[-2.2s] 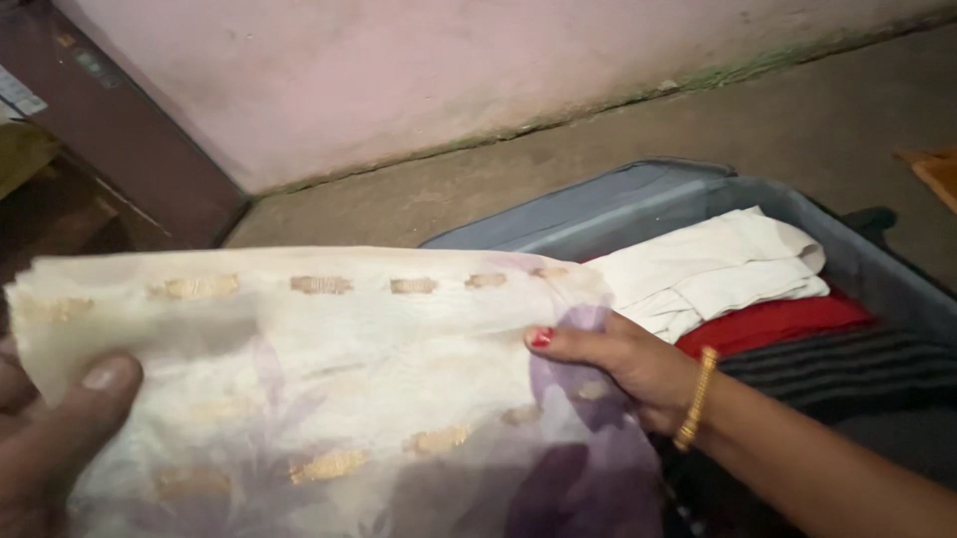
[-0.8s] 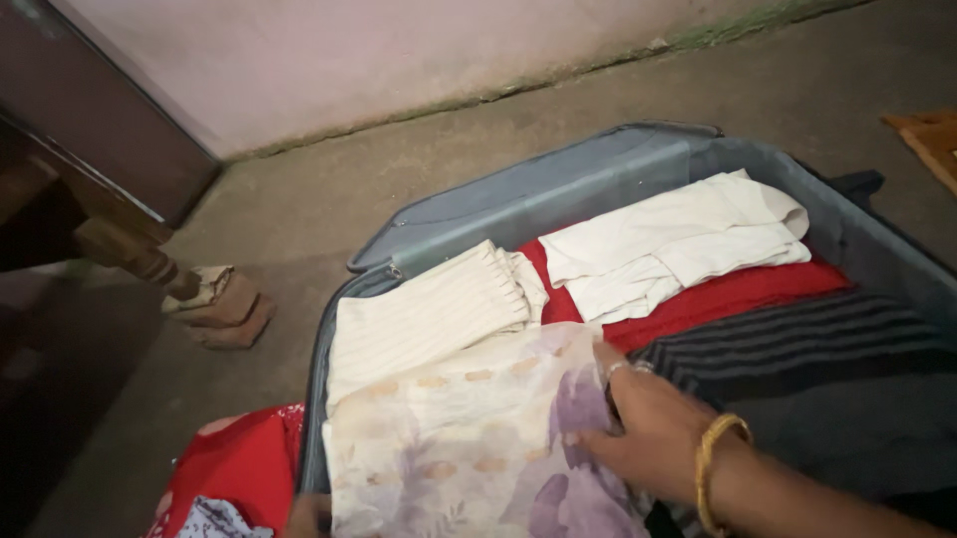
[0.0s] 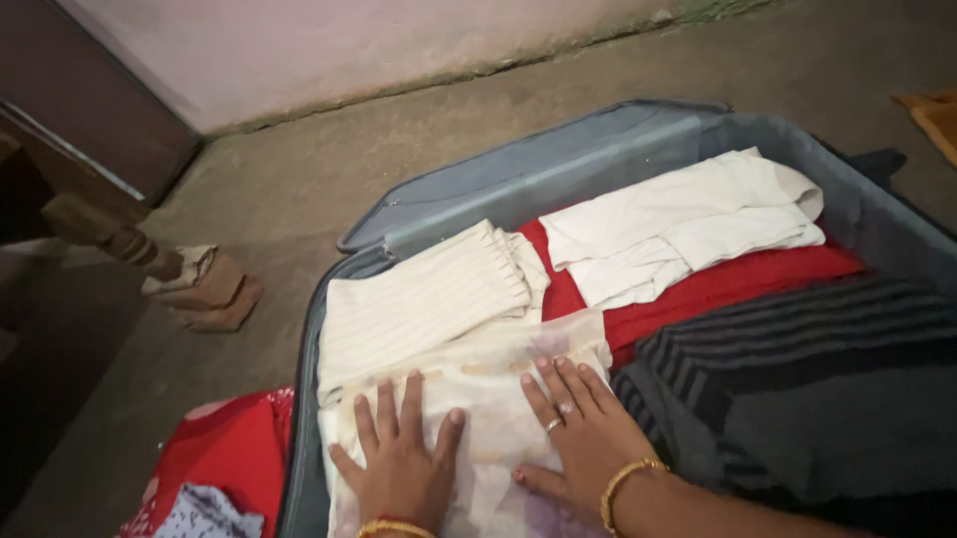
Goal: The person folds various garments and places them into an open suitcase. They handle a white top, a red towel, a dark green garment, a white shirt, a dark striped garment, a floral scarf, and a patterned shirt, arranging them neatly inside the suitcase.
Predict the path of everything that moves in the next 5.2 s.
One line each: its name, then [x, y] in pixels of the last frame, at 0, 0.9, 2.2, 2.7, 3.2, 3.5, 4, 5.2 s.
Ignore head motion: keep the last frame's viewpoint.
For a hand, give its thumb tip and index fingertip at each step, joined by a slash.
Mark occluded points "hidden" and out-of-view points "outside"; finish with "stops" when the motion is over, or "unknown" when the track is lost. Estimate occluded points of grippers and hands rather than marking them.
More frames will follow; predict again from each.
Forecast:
cream and purple floral scarf: [476, 448] [485, 456] [482, 449] [493, 469] [480, 462] [472, 458] [467, 458] [484, 466]
left hand: [460, 416]/[412, 370] [413, 504]/[432, 436] [486, 436]/[424, 371] [411, 488]/outside [420, 527]/outside outside outside outside
right hand: [517, 469]/[530, 372] outside/[506, 453] [518, 459]/[513, 360] outside/[496, 441] outside/[503, 461] outside/[501, 458] outside/[502, 461] [536, 530]/[504, 456]

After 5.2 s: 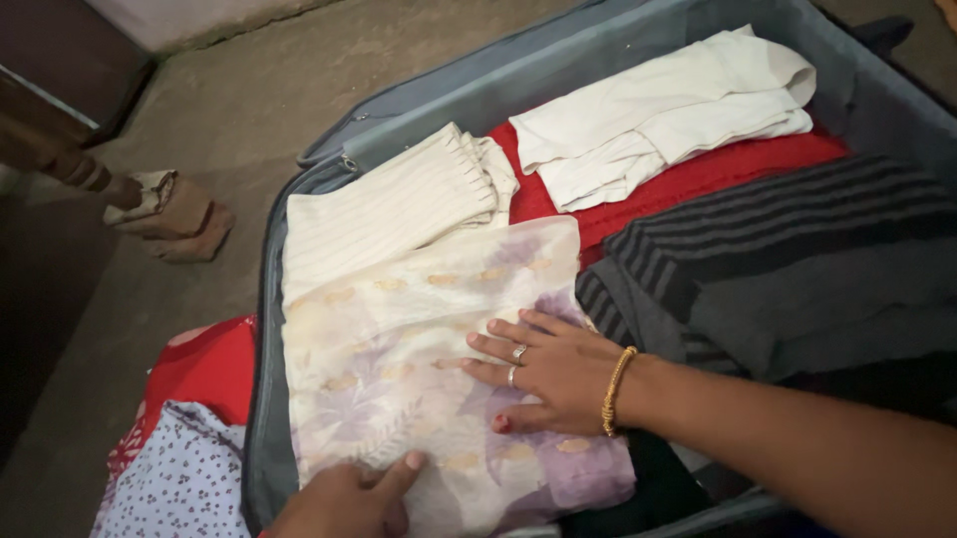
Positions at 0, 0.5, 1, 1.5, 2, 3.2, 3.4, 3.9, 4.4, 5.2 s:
left hand: [413, 461]/[388, 530] [397, 475]/[360, 523] [377, 378]/[349, 370] [391, 353]/[349, 316] [386, 349]/[337, 321] stops

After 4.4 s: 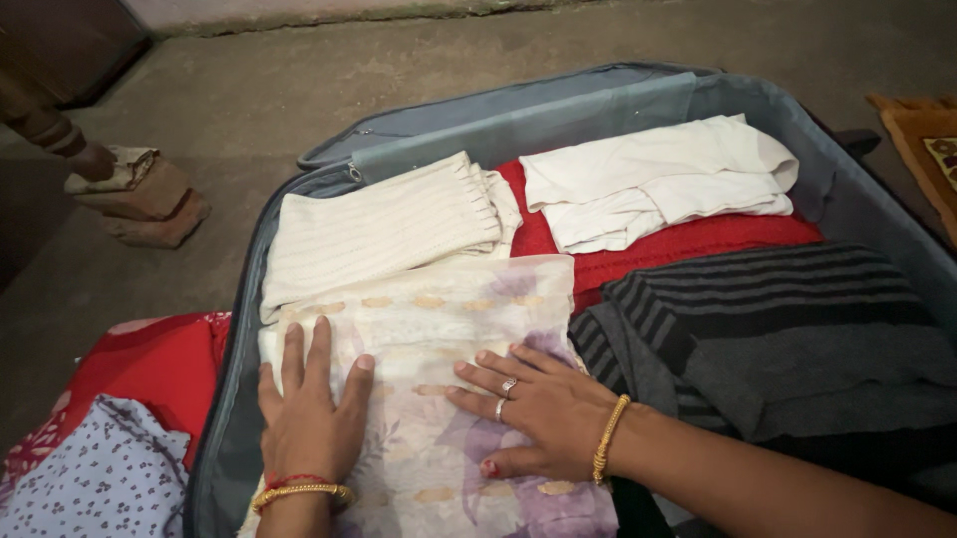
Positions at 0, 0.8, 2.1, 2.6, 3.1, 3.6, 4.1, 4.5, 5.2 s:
left hand: [369, 365]/[321, 323] [370, 363]/[323, 324] [372, 362]/[324, 322] [373, 360]/[327, 318] [391, 361]/[358, 317] [391, 340]/[355, 299] [387, 347]/[360, 305] [371, 341]/[349, 304] [90, 427]/[75, 430]
right hand: [487, 475]/[452, 391] [486, 473]/[452, 390] [489, 471]/[453, 388] [490, 467]/[454, 385] [479, 451]/[447, 384] [480, 427]/[452, 354] [490, 395]/[478, 345] [470, 394]/[460, 346] [213, 436]/[203, 366]

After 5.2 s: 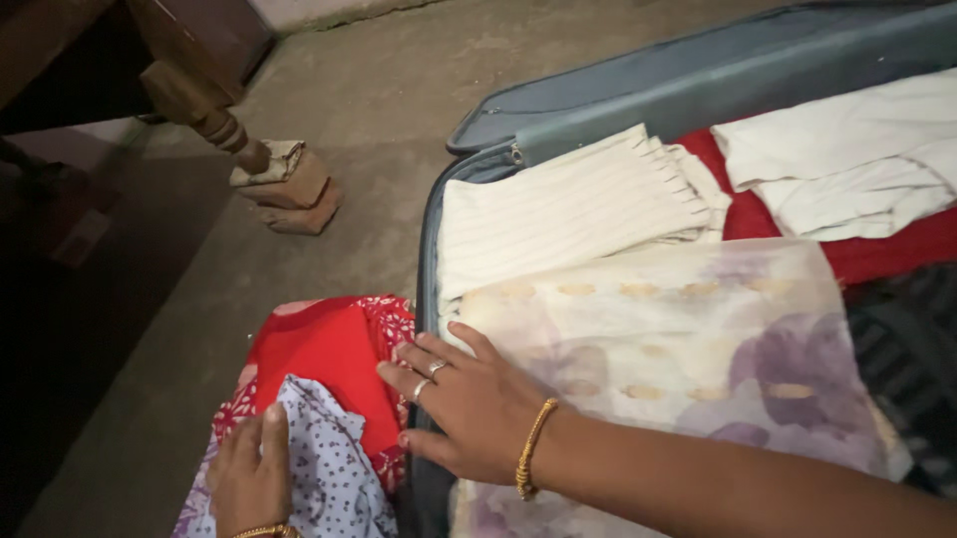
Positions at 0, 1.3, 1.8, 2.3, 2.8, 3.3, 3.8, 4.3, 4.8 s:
lavender shirt with small flower print: [307, 471] [342, 379] hidden [886, 389] [874, 397] [908, 411] [860, 357] [831, 377] [666, 360]
left hand: [282, 412]/[266, 410] [343, 320]/[288, 304] [597, 135]/[553, 122] [686, 312]/[614, 308] [709, 309]/[638, 293] [741, 316]/[653, 295] [953, 398]/[832, 330] [662, 302]/[652, 274] [472, 324]/[493, 304]
right hand: [407, 443]/[391, 369] [402, 438]/[425, 293] [786, 316]/[656, 278] [859, 333]/[807, 298] [856, 344]/[816, 297] [920, 316]/[878, 280] outside/[889, 280] [892, 311]/[846, 295] [766, 385]/[759, 292]

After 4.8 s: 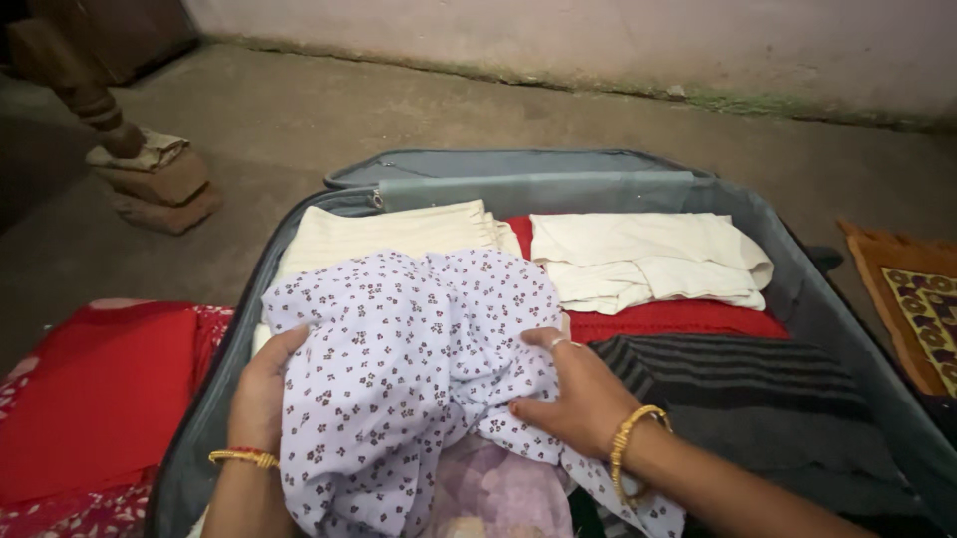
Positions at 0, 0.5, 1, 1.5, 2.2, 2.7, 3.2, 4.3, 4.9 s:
lavender shirt with small flower print: [434, 366] [440, 362] [541, 386] [561, 379] [547, 374] [503, 373] [497, 366] [581, 347] [607, 349]
left hand: [299, 330]/[327, 318] [297, 323]/[335, 310] [366, 343]/[368, 332] [551, 332]/[527, 286] [421, 297]/[422, 284] [232, 342]/[260, 324] [263, 325]/[269, 303] [398, 341]/[378, 290] [604, 432]/[624, 361]
right hand: [514, 405]/[527, 336] [534, 346]/[522, 311] [690, 381]/[672, 358] [601, 334]/[590, 317] [625, 340]/[610, 331] [633, 324]/[655, 286] [640, 294]/[676, 273] [608, 478]/[580, 360] [664, 366]/[659, 363]

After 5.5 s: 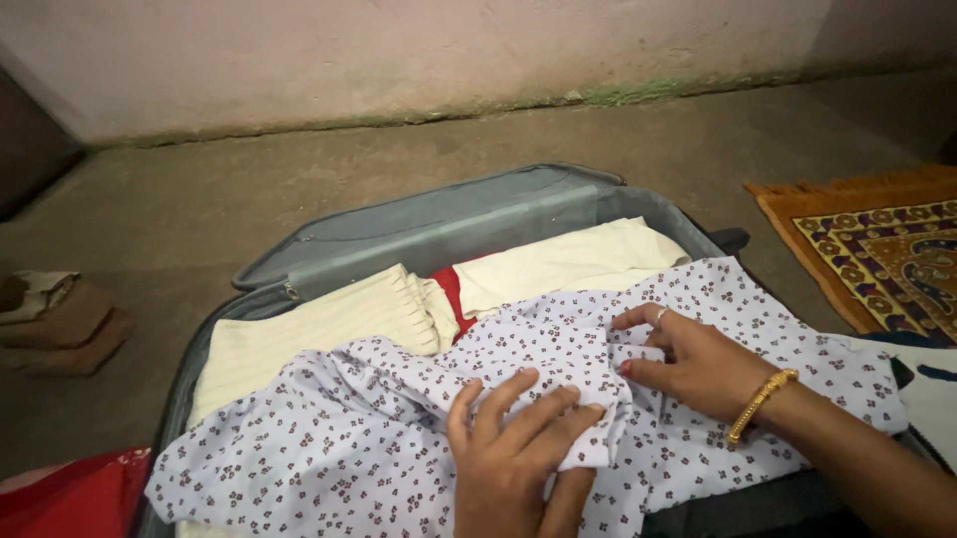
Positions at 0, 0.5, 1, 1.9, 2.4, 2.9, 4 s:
lavender shirt with small flower print: [538, 389] [542, 394] [538, 387] [535, 408] [536, 383] [529, 365] [579, 386]
left hand: [588, 472]/[597, 416] [621, 501]/[623, 447] [600, 475]/[571, 368] [364, 279]/[356, 268] [365, 385]/[306, 350] [298, 463]/[255, 446] [426, 321]/[379, 324]
right hand: [614, 370]/[609, 330] [605, 378]/[590, 368] [600, 307]/[586, 292] [578, 314]/[544, 302] [575, 535]/[513, 442] [597, 422]/[548, 428] [503, 493]/[486, 408]

